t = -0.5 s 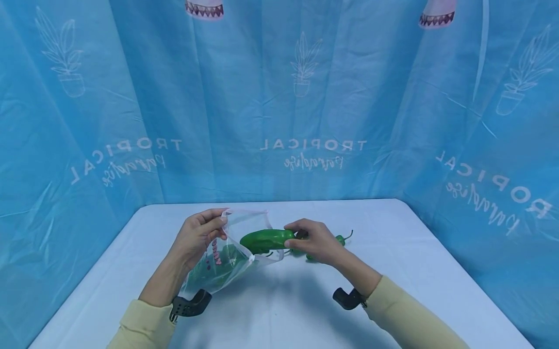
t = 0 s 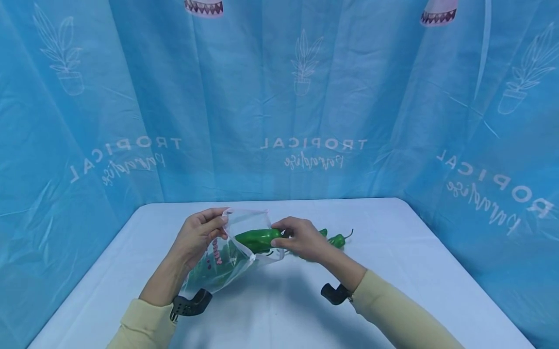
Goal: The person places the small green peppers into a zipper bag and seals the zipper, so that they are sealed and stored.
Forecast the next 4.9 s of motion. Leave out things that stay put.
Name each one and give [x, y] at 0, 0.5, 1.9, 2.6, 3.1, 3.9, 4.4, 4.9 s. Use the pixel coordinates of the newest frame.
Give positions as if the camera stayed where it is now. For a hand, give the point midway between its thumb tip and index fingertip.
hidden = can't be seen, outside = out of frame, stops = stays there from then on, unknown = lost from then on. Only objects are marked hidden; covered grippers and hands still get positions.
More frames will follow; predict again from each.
green pepper: [333, 243] [333, 243] [333, 243] [333, 243] [333, 243] [321, 247] [325, 247] [327, 248]
right hand: [265, 235] [255, 237] [278, 230] [309, 231] [318, 232] [324, 236] [332, 241] [333, 246]

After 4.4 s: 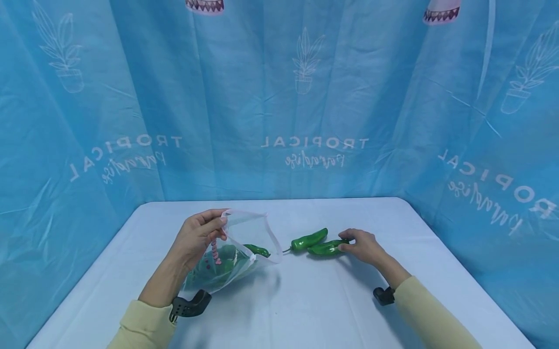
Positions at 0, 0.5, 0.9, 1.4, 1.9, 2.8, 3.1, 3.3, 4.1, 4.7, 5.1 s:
green pepper: [328, 248] [328, 249] [328, 255] [331, 256] [332, 252] [319, 242] [311, 240] [303, 241] [271, 242] [259, 242] [251, 242]
right hand: [332, 240] [333, 245] [333, 251] [334, 254] [336, 250] [325, 242] [318, 240] [310, 240] [279, 238] [262, 238] [254, 239]

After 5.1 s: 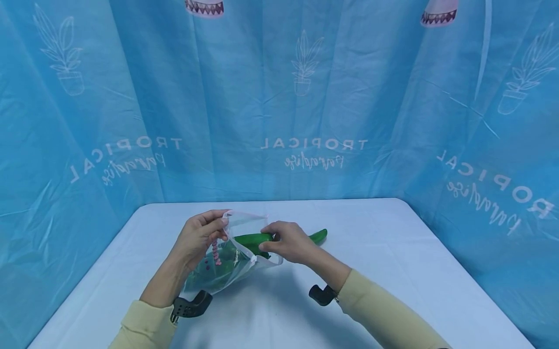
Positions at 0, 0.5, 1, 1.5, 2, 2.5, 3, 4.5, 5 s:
right hand: [254, 240] [246, 238] [245, 235] [273, 224] [294, 223] [303, 226] [306, 228] [311, 240] [316, 239]

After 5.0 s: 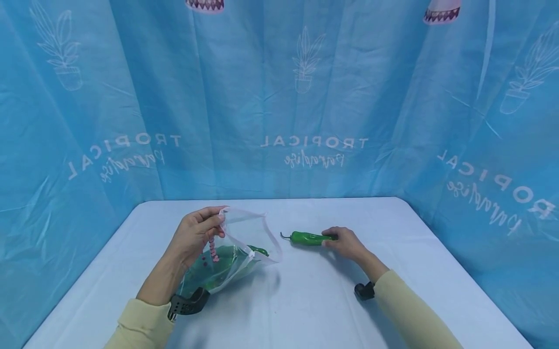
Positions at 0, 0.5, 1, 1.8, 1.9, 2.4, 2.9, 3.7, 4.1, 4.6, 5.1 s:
green pepper: [311, 238] [317, 235] [319, 233] [293, 237] [286, 237] [264, 238] [254, 241] [240, 245] hidden hidden hidden
right hand: [316, 238] [322, 234] [323, 231] [300, 233] [295, 234] [275, 235] [262, 237] [247, 238] [244, 236] [264, 234] [281, 242]

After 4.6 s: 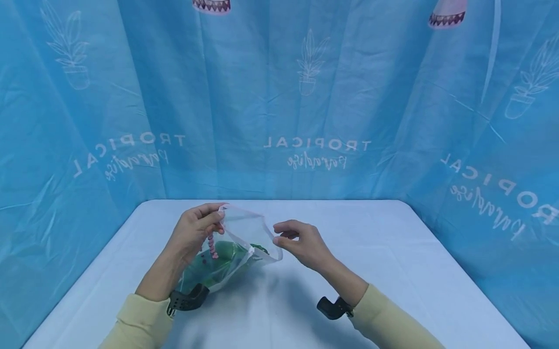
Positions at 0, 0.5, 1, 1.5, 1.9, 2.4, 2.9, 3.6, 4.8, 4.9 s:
clear zipper bag: [224, 251] [221, 248] [221, 249] [217, 258] [215, 264] [216, 267] stops
left hand: [221, 210] [220, 206] [231, 211] [243, 218] [250, 221] [257, 229] [250, 241] [255, 275] [270, 311] [271, 311]
right hand: [267, 234] [284, 242] [291, 248] [290, 253] [291, 257] [290, 262] [288, 265] [284, 277] [269, 292] [268, 291]

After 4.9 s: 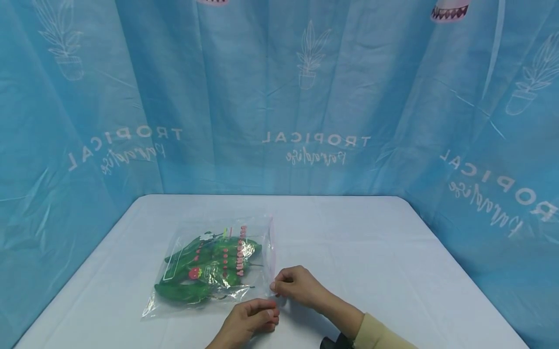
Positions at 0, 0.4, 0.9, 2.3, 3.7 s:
left hand: [269, 307] [270, 301] [267, 292] [265, 303] [261, 304]
right hand: [267, 287] [264, 283] [262, 285] [267, 258] [265, 218]

